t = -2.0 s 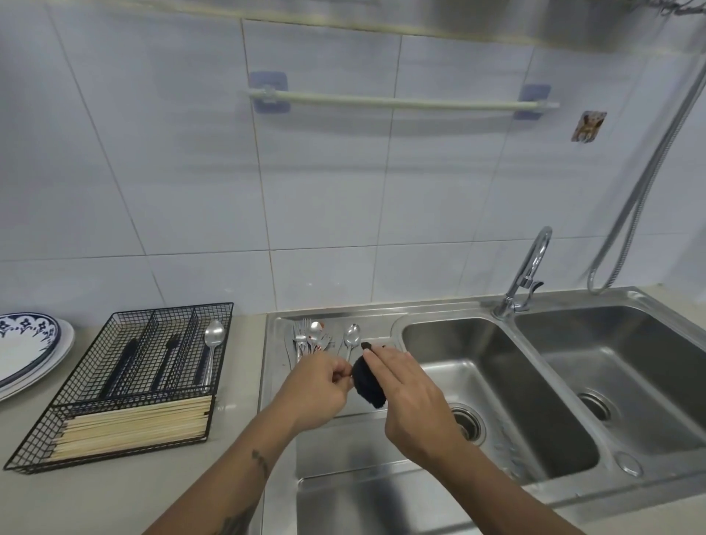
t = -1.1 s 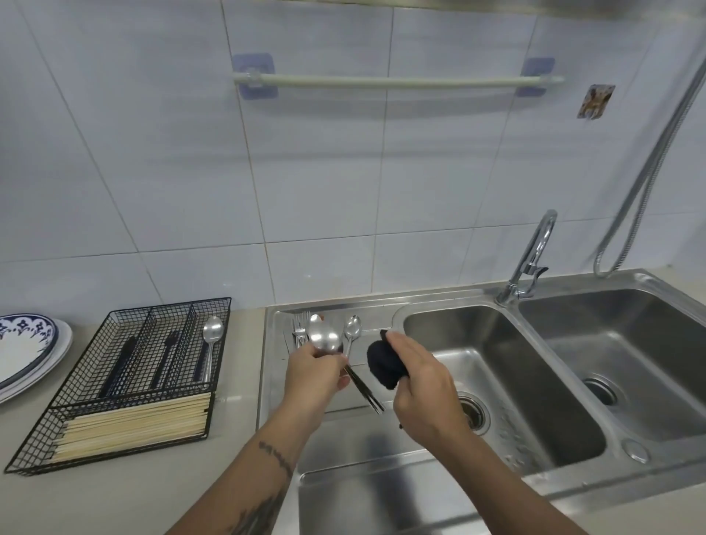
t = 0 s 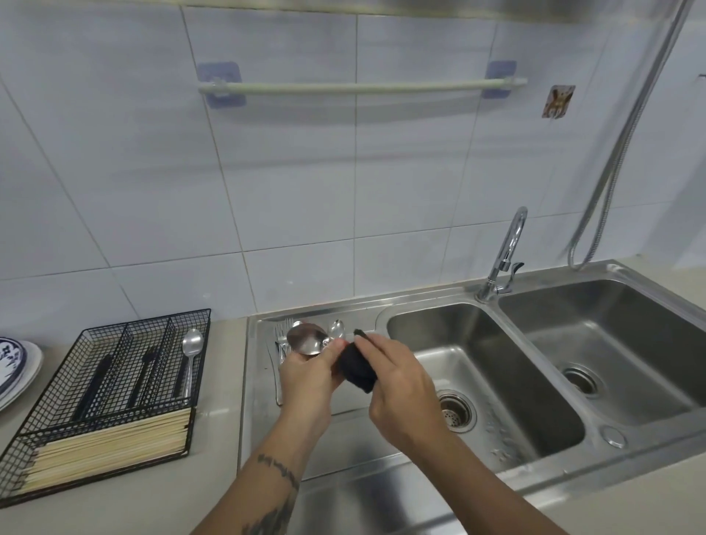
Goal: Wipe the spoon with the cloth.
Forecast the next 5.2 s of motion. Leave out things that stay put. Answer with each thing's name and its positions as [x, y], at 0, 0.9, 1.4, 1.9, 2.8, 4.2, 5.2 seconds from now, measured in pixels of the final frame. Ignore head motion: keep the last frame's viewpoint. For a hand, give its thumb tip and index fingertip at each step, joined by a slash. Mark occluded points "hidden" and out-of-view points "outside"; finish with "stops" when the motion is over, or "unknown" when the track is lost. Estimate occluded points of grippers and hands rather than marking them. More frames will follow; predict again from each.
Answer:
black cloth: [356, 365] [345, 389] [289, 374] [302, 368] [366, 383] [373, 345] [357, 399]
metal spoon: [329, 347] [297, 365] [198, 373] [190, 365] [180, 365] stops
metal spoon: [335, 332] [335, 332] [335, 332] [335, 332] [333, 346] [328, 371] [339, 404]
left hand: [342, 344]/[339, 342] [281, 360]/[285, 361] [203, 362]/[204, 357] [183, 364]/[186, 349] [331, 367]/[328, 354] [304, 374]/[318, 360] [327, 402]/[342, 415]
right hand: [383, 375]/[360, 335] [364, 422]/[342, 370] [312, 401]/[288, 356] [325, 382]/[301, 346] [367, 399]/[360, 360] [398, 372]/[372, 334] [397, 430]/[354, 395]

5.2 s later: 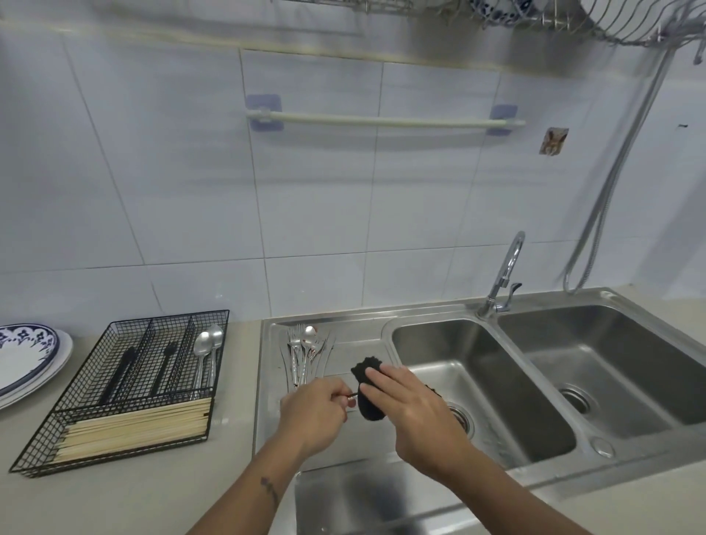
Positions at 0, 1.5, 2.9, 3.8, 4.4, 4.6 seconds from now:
black cloth: [370, 390] [360, 390] [316, 368] [310, 365] [334, 378] [343, 379]
metal spoon: [353, 395] [309, 381] [268, 357] [213, 357] stops
left hand: [342, 392]/[356, 404] [328, 383]/[318, 374] [257, 348]/[268, 354] [202, 357]/[209, 346] [300, 357]/[302, 352] [310, 360]/[306, 358]
right hand: [405, 421]/[367, 386] [385, 416]/[358, 373] [325, 397]/[309, 350] [323, 382]/[308, 349] [348, 381]/[336, 354] [355, 383]/[346, 356]

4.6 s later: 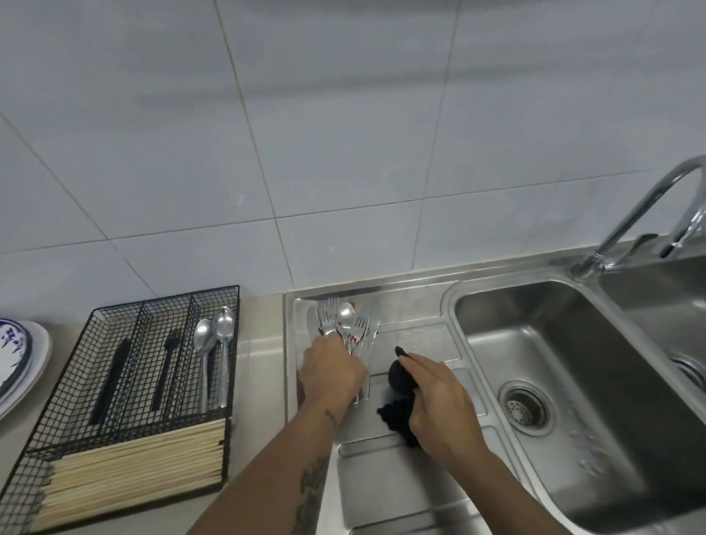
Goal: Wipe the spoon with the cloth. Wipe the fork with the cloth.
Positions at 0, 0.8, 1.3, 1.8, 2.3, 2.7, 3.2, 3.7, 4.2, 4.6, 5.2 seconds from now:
black cloth: [400, 393] [396, 394] [347, 401] [378, 431] [374, 460] [415, 448] [361, 463] [410, 425] [384, 452] [381, 444] [422, 459]
metal spoon: [346, 333] [330, 348] [322, 405] [337, 459] [338, 482] [337, 489] [334, 467] [359, 442] [344, 417] [339, 422] [356, 433]
left hand: [350, 357]/[344, 353] [325, 358]/[322, 348] [319, 407]/[328, 391] [323, 459]/[332, 439] [330, 477]/[342, 456] [295, 500]/[330, 473] [321, 470]/[344, 461] [364, 462]/[372, 468] [346, 435]/[346, 428] [331, 424]/[335, 421] [338, 436]/[337, 407]
right hand: [418, 399]/[401, 359] [415, 401]/[397, 363] [377, 428]/[343, 384] [410, 480]/[372, 424] [418, 513]/[367, 453] [450, 480]/[414, 422] [403, 507]/[355, 448] [446, 453]/[405, 388] [419, 480]/[379, 411] [417, 480]/[377, 415] [454, 486]/[416, 426]

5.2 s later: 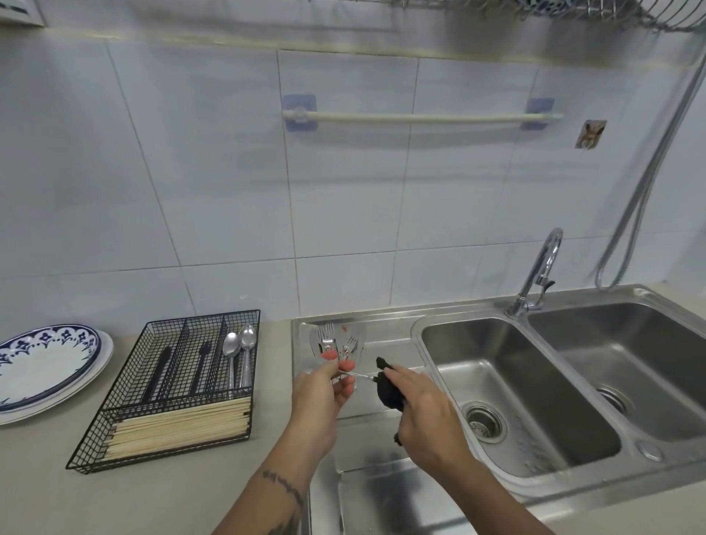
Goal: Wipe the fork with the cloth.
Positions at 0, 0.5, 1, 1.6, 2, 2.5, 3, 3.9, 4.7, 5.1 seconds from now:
black cloth: [389, 389] [377, 382] [359, 387] [327, 379] [323, 365] [353, 387] [375, 387] [385, 388] [383, 377] [395, 383]
metal spoon: [349, 374] [350, 378] [339, 373] [308, 375] [263, 372] [235, 349] [241, 357] stops
metal fork: hidden hidden hidden hidden hidden hidden [324, 356] [327, 362] [356, 397] [368, 411]
left hand: [338, 369]/[338, 355] [341, 373]/[342, 370] [338, 374]/[339, 367] [301, 374]/[305, 369] [249, 354]/[253, 355] [247, 320]/[243, 335] [308, 351]/[312, 344] [326, 336]/[325, 338] [372, 371]/[376, 374] [384, 378]/[391, 383]
right hand: [409, 405]/[385, 369] [397, 394]/[375, 357] [368, 402]/[357, 362] [344, 413]/[326, 367] [344, 404]/[322, 359] [367, 384]/[349, 356] [391, 382]/[375, 353] [401, 379]/[387, 354] [393, 400]/[380, 359] [403, 384]/[393, 373]

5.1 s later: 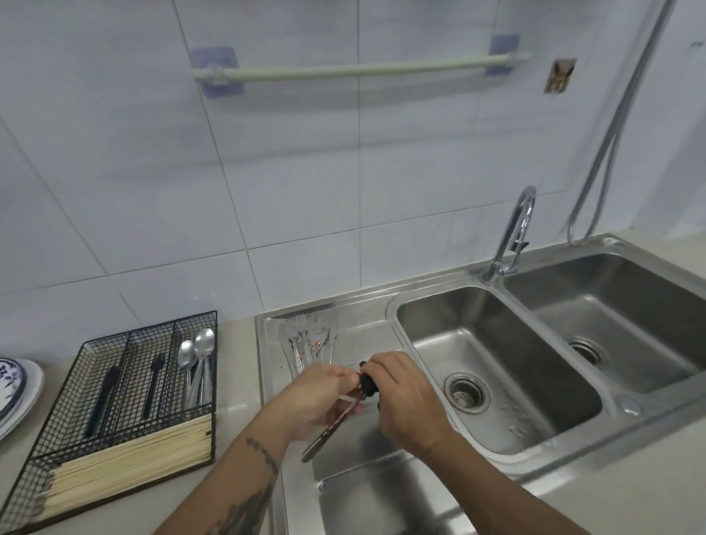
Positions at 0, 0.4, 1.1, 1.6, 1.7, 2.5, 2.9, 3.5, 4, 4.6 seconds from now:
black cloth: [367, 384] [373, 383] [357, 406] [340, 402] [374, 399] [387, 384] [376, 381] [378, 403] [385, 390] [355, 383]
metal fork: [341, 419] [346, 398] [339, 399] [329, 394] [343, 395] [341, 400] [351, 392] [341, 396] [321, 383] [332, 380]
left hand: [356, 379]/[365, 383] [321, 408]/[337, 419] [323, 399]/[335, 415] [319, 401]/[332, 421] [316, 402]/[334, 417] [339, 411]/[331, 416] [336, 393]/[338, 411] [333, 393]/[338, 415] [320, 391]/[334, 400] [338, 384]/[339, 379]
right hand: [376, 384]/[365, 373] [393, 397]/[371, 367] [374, 413]/[352, 378] [364, 421]/[333, 391] [390, 410]/[364, 372] [396, 383]/[384, 359] [373, 396]/[370, 358] [385, 408]/[370, 368] [405, 401]/[376, 375] [373, 410]/[356, 360]

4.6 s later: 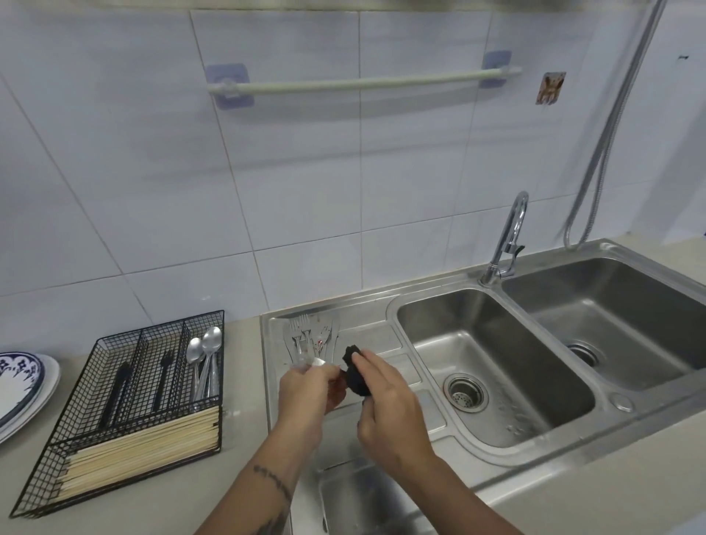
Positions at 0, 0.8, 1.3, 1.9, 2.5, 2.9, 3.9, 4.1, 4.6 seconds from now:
black cloth: [355, 373] [368, 389] [372, 384] [358, 394] [297, 373] [294, 376] [350, 375] [353, 373] [354, 380]
metal fork: [333, 370] [332, 379] [334, 384] [313, 382] [199, 396] [159, 385] [169, 374] stops
left hand: [339, 374]/[340, 370] [313, 382]/[326, 377] [321, 385]/[328, 380] [291, 374]/[305, 382] [164, 367]/[183, 372] [152, 347]/[143, 337] [316, 349]/[312, 351] [314, 363]/[309, 353] [320, 371]/[303, 355]
right hand: [372, 398]/[356, 351] [385, 416]/[359, 370] [385, 399]/[365, 372] [356, 419]/[321, 383] [315, 395]/[286, 356] [317, 382]/[284, 354] [351, 396]/[350, 351] [351, 399]/[351, 360] [355, 401]/[362, 363]

